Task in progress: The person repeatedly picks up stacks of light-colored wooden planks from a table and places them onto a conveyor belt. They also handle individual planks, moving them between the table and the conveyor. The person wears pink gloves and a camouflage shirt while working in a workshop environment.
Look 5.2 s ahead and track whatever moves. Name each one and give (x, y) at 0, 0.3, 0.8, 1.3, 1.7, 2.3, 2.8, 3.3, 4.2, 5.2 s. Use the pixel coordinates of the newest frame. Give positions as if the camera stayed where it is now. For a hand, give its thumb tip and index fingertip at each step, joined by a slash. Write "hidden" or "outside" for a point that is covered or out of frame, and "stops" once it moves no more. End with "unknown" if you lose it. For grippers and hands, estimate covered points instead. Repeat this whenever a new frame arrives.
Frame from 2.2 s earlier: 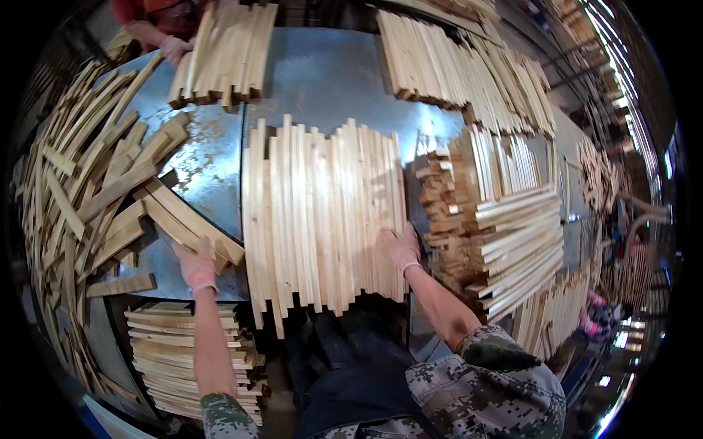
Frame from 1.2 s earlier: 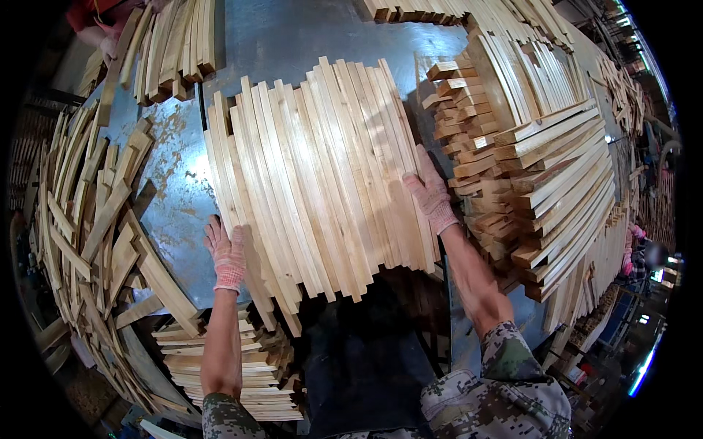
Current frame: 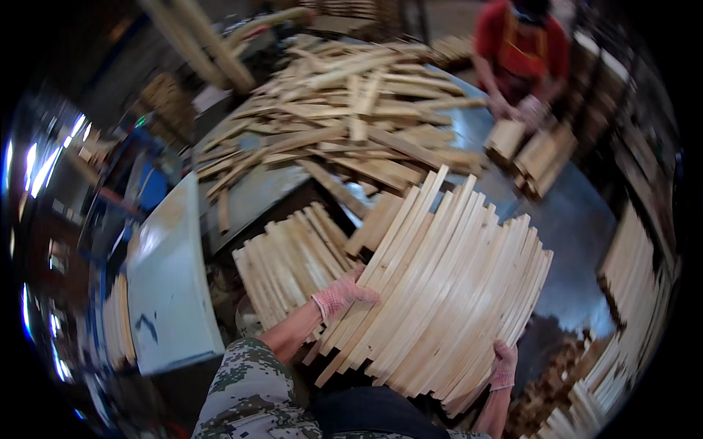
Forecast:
wide batch of pale wooden strips: (445, 291) (350, 282) (215, 331) (191, 323) (176, 306) (187, 296) (149, 305) stops
left hand: (379, 299)/(379, 269) (277, 325)/(276, 298) (181, 362)/(184, 352) (162, 339)/(163, 343) (150, 317)/(152, 322) (131, 310)/(126, 304) (119, 333)/(112, 327) (104, 356)/(97, 357) (127, 375)/(132, 376) (197, 401)/(201, 400)
right hand: (497, 344)/(499, 331) (436, 310)/(438, 288) (244, 316)/(248, 302) (201, 310)/(205, 297) (183, 289)/(187, 282) (177, 287)/(183, 271) (137, 320)/(130, 304) (145, 317)/(141, 304) stops

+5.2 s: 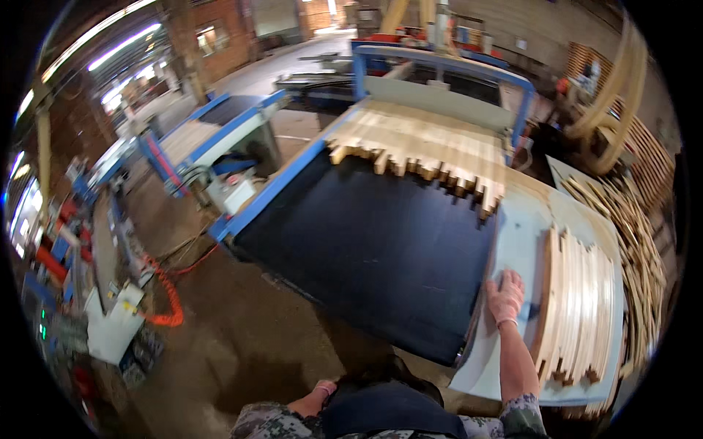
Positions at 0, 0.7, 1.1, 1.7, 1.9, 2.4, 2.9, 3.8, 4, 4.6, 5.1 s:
wide batch of pale wooden strips: (576, 307) (576, 307) (576, 307) (576, 307) (576, 307) (576, 307) (576, 313) (570, 303) (547, 295) (373, 221) (336, 195)
left hand: (337, 382)/(339, 382) (355, 379)/(357, 372) (351, 382)/(353, 378) (330, 365)/(329, 366) (359, 349)/(363, 359) (485, 351)/(484, 337) (497, 350)/(499, 332) (525, 340)/(518, 306) (499, 326)/(490, 291) (322, 241)/(308, 219) (298, 217)/(285, 203)
right hand: (494, 285)/(510, 271) (495, 284)/(509, 271) (496, 287)/(510, 275) (486, 283)/(501, 270) (498, 282)/(515, 268) (600, 311)/(615, 310) (613, 320)/(619, 323) (598, 320)/(594, 335) (582, 316)/(579, 334) (426, 255)/(433, 268) (371, 247)/(375, 238)

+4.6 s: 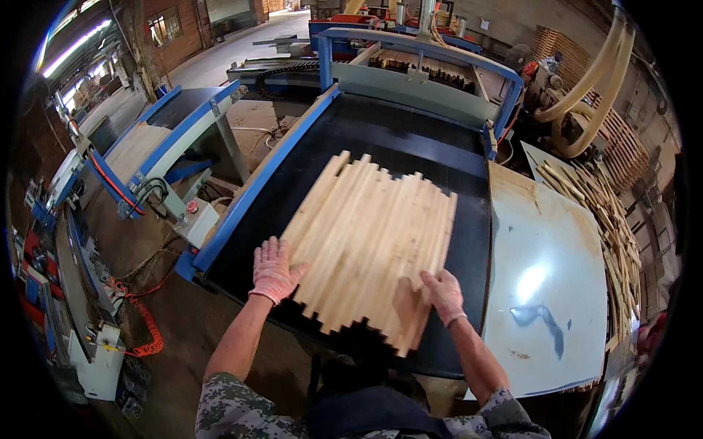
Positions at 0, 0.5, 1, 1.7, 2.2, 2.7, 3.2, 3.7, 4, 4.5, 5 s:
wide batch of pale wooden strips: (369, 247) (322, 219) (416, 260) hidden hidden hidden hidden hidden hidden hidden hidden
left hand: (306, 265)/(285, 240) (272, 236)/(255, 219) (421, 341)/(430, 341) (409, 394)/(403, 387) (481, 423)/(481, 421) outside outside outside outside outside outside
right hand: (425, 273)/(431, 284) (365, 270)/(367, 257) (406, 404)/(410, 398) outside outside unknown

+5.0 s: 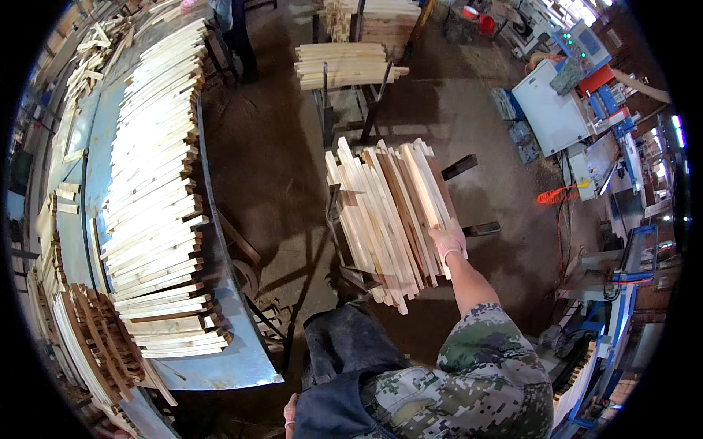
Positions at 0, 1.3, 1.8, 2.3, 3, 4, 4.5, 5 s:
small bundle of wooden strips: (431, 203) (423, 174) (423, 174) hidden hidden hidden hidden hidden
wide batch of knotty wooden strips: (157, 274) (157, 274) (157, 274) (153, 254) (153, 262) (148, 266) (167, 270) (148, 312)
left hand: (293, 389)/(301, 389) (249, 370)/(255, 367) (198, 328)/(198, 341) (192, 307)/(192, 317) (195, 321)/(201, 334) (179, 317)/(183, 320) (208, 324)/(214, 324) (192, 352)/(193, 349)
right hand: (435, 229)/(447, 225) (255, 224)/(258, 199) (200, 182)/(212, 163) (186, 161)/(207, 164) (213, 184)/(223, 187) (171, 190)/(174, 184) (186, 203)/(199, 202) (166, 222)/(173, 222)

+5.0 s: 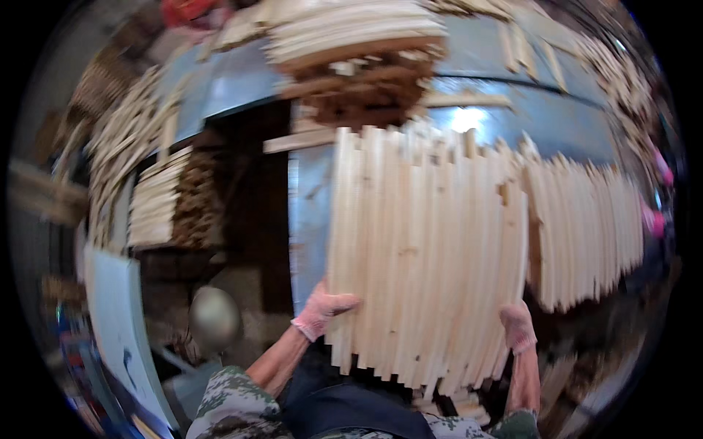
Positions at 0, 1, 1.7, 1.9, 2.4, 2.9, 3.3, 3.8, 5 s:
wide batch of knotty wooden strips: (423, 263) (160, 337) (149, 352) (148, 367) (155, 409) (155, 412) (125, 399) stops
narrow bunch of reddish wooden strips: hidden (125, 329) (118, 334) (117, 348) (133, 395) (133, 395) (127, 379) (126, 372) (123, 369)
left hand: (357, 301)/(354, 277) (159, 404)/(156, 393) (141, 393)/(147, 394) (140, 401)/(145, 411) (156, 434)/outside (158, 436)/outside outside outside outside
right hand: (507, 306)/(501, 299) (137, 329)/(146, 317) (121, 325)/(121, 324) (120, 343)/(123, 344) (130, 397)/(132, 392) (135, 403)/(122, 383) (127, 385)/(112, 365) (126, 379)/(112, 359) (127, 394)/(111, 381)

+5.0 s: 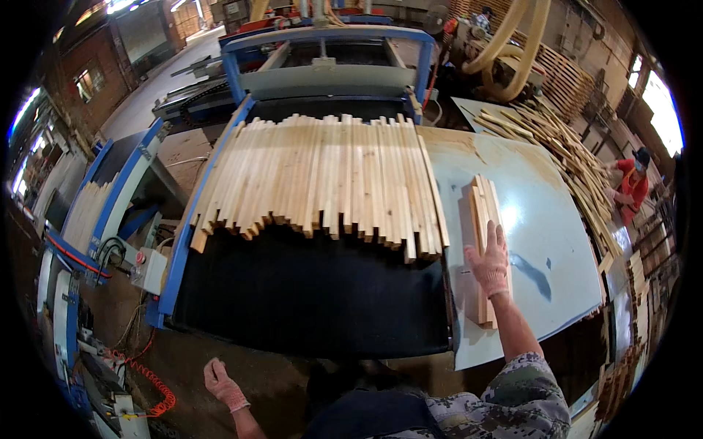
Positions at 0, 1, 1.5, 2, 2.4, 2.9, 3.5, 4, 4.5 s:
left hand: (218, 361)/(218, 359) (168, 354)/(170, 352) (163, 305)/(164, 304) (179, 248)/(179, 250) (198, 193)/(201, 195) (224, 70)/(227, 69) (306, 57)/(312, 56) (349, 97)/(358, 95) (341, 99)/(347, 99)
right hand: (469, 250)/(492, 222) (101, 332)/(99, 319) (102, 266)/(107, 245) (120, 200)/(136, 190) (153, 160)/(169, 154) (182, 132)/(198, 129) (233, 132)/(241, 126) (239, 137)/(243, 141) (239, 140)/(245, 142)

